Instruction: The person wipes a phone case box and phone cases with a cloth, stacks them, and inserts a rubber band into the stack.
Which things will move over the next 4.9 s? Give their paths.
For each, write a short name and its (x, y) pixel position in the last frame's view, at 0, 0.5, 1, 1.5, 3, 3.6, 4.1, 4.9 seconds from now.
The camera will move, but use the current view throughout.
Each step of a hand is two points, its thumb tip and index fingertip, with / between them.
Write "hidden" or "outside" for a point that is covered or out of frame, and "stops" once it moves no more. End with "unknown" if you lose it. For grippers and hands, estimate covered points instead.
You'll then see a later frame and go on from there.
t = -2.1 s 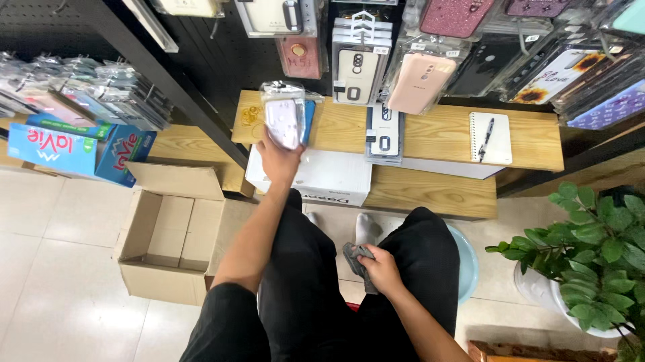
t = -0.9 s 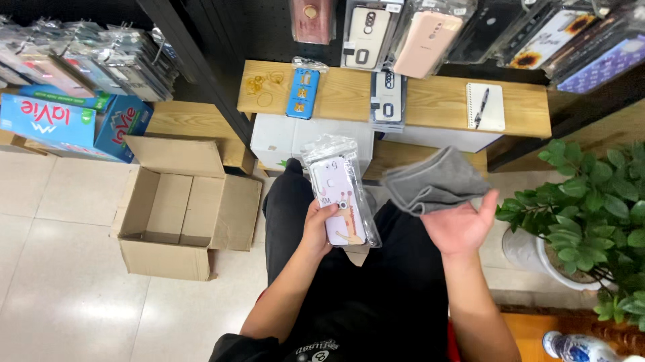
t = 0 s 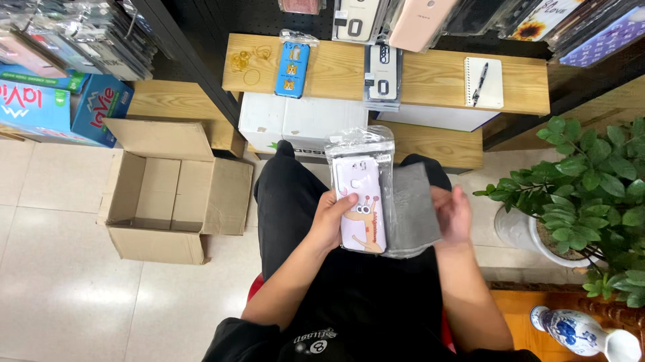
lilac giraffe phone case in plastic bag: (360, 199) (344, 186) (352, 192) (352, 172) (347, 208) (354, 210) (333, 204) (352, 235)
gray cloth: (411, 209) (408, 192) (431, 165) (352, 186) (362, 212) (391, 190) (442, 179) (358, 206)
left hand: (362, 192)/(364, 197) (337, 183)/(345, 185) (321, 175)/(361, 161) (315, 177)/(365, 164) (339, 202)/(338, 173) (337, 198)/(342, 166) (328, 199)/(325, 167) (350, 237)/(346, 176)
right hand: (450, 181)/(423, 203) (418, 199)/(415, 189) (407, 192)/(426, 164) (338, 230)/(319, 194) (360, 221)/(362, 197) (396, 190)/(403, 169) (457, 172)/(471, 150) (361, 215)/(347, 207)

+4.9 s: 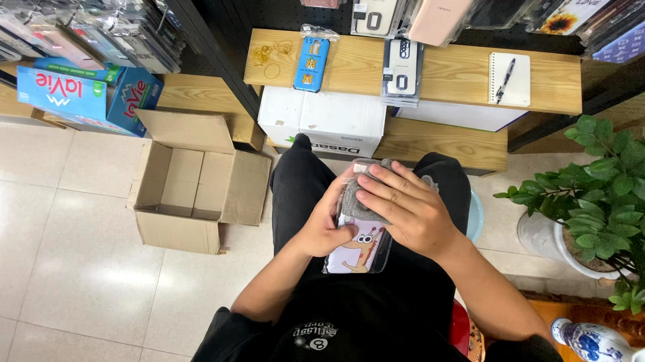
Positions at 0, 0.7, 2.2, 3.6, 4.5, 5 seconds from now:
lilac giraffe phone case in plastic bag: (360, 226) (359, 228) (363, 215) (349, 190) (328, 188) (347, 199)
gray cloth: (365, 196) (364, 181) (396, 177) (359, 213) (386, 221) (378, 175)
left hand: (358, 228)/(357, 167) (364, 216)/(365, 163) (339, 179)/(354, 156) (332, 172)/(347, 136) (304, 154)/(307, 124) (326, 184)/(331, 143)
right hand: (368, 205)/(354, 196) (365, 193)/(361, 175) (400, 188)/(400, 167) (331, 245)/(323, 224) (399, 222)/(394, 208) (387, 180)/(389, 163)

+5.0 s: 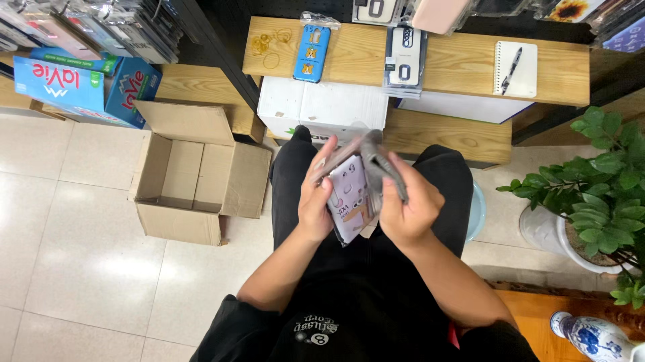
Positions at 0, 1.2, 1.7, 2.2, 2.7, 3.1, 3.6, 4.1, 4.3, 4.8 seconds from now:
lilac giraffe phone case in plastic bag: (350, 193) (326, 184) (311, 168) (355, 207) (344, 170) (335, 162) (319, 157) (350, 158) (341, 161) (347, 168)
gray cloth: (382, 169) (367, 214) (378, 214) (353, 182) (344, 217) (354, 220) (381, 206) (406, 193) (371, 203) (405, 210)
left hand: (328, 178)/(333, 135) (290, 166)/(296, 125) (268, 146)/(266, 107) (339, 161)/(350, 134) (320, 143)/(338, 113) (303, 128)/(320, 100) (268, 119)/(295, 96) (311, 132)/(307, 114) (334, 159)/(310, 127) (299, 156)/(343, 133)
right hand: (391, 174)/(393, 156) (377, 216)/(365, 208) (390, 213)/(379, 206) (365, 182)/(359, 165) (337, 232)/(321, 228) (359, 232)/(336, 232) (392, 207)/(383, 196) (396, 190)/(398, 190) (367, 210)/(364, 206) (415, 225)/(422, 223)

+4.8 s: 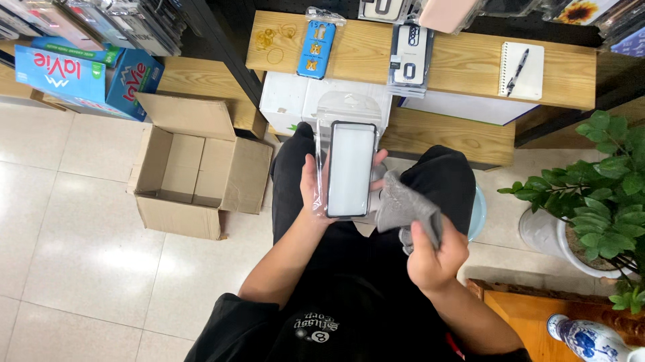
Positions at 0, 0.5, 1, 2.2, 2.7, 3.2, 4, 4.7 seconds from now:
lilac giraffe phone case in plastic bag: (350, 166) (378, 163) (366, 206) (358, 157) (350, 166) (353, 178) (358, 201) (355, 214)
gray cloth: (406, 209) (371, 201) (371, 165) (356, 210) (379, 238) (379, 198) (397, 167) (356, 172)
left hand: (302, 152)/(347, 130) (332, 170)/(381, 163) (354, 212)/(374, 196) (326, 171)/(342, 127) (336, 184)/(324, 126) (359, 229)/(357, 186) (352, 201)/(350, 164) (332, 188)/(349, 141)
right hand: (416, 224)/(423, 223) (341, 236)/(328, 207) (374, 176)/(357, 154) (317, 246)/(305, 222) (406, 225)/(394, 228) (348, 258)/(339, 215) (414, 166)/(404, 177) (333, 206)/(326, 178)

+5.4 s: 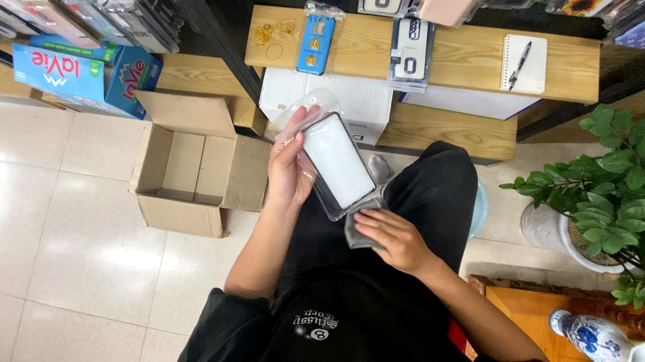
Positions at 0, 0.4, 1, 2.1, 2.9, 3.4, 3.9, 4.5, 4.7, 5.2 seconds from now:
lilac giraffe phone case in plastic bag: (335, 159) (355, 184) (349, 169) (343, 161) (331, 158) (339, 158) (360, 155) (344, 160) (370, 168) (359, 164)
gray cloth: (364, 223) (418, 174) (389, 202) (397, 202) (376, 198) (377, 218) (390, 199) (395, 203) (390, 202) (381, 199)
left hand: (303, 133)/(303, 109) (331, 159)/(331, 133) (318, 136)/(318, 111) (339, 138)/(311, 108) (314, 121)/(317, 124) (326, 127)/(323, 131) (378, 175)/(314, 125) (300, 155)/(377, 142) (331, 157)/(393, 153) (362, 141)/(393, 147)
right hand: (364, 243)/(353, 225) (441, 175)/(432, 158) (383, 212)/(388, 187) (407, 204)/(407, 197) (370, 203)/(370, 184) (380, 204)/(375, 193) (381, 190)/(386, 186) (378, 199)/(387, 190) (401, 171)/(407, 182) (380, 177)/(382, 175)

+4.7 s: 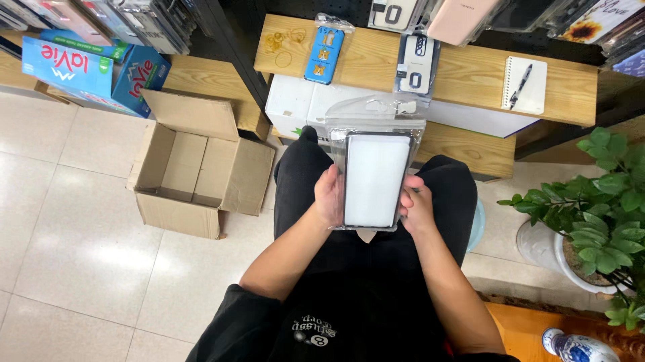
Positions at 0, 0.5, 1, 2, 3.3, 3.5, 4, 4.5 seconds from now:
lilac giraffe phone case in plastic bag: (375, 175) (364, 171) (363, 145) (415, 61) stops
gray cloth: (390, 211) (381, 208) (378, 210) (369, 205) (368, 207) (394, 197) (406, 175) (417, 136)
blue corgi phone case in plastic bag: (324, 53) (324, 53) (324, 53) (321, 51) (378, 138) (381, 152) (383, 150) (394, 100)
left hand: (336, 163)/(397, 163) (367, 149)/(396, 157) (355, 137)/(352, 140) (345, 52)/(329, 35) (372, 174)/(377, 136) (374, 165)/(381, 150) (373, 151)/(379, 150) (387, 107)/(390, 110)
right hand: (401, 181)/(407, 193) (380, 186)/(382, 185) (383, 184)/(384, 182) (369, 189)/(364, 192) (370, 189)/(375, 172) (394, 170)/(382, 172) (406, 143)/(402, 146) (407, 115)/(407, 115)

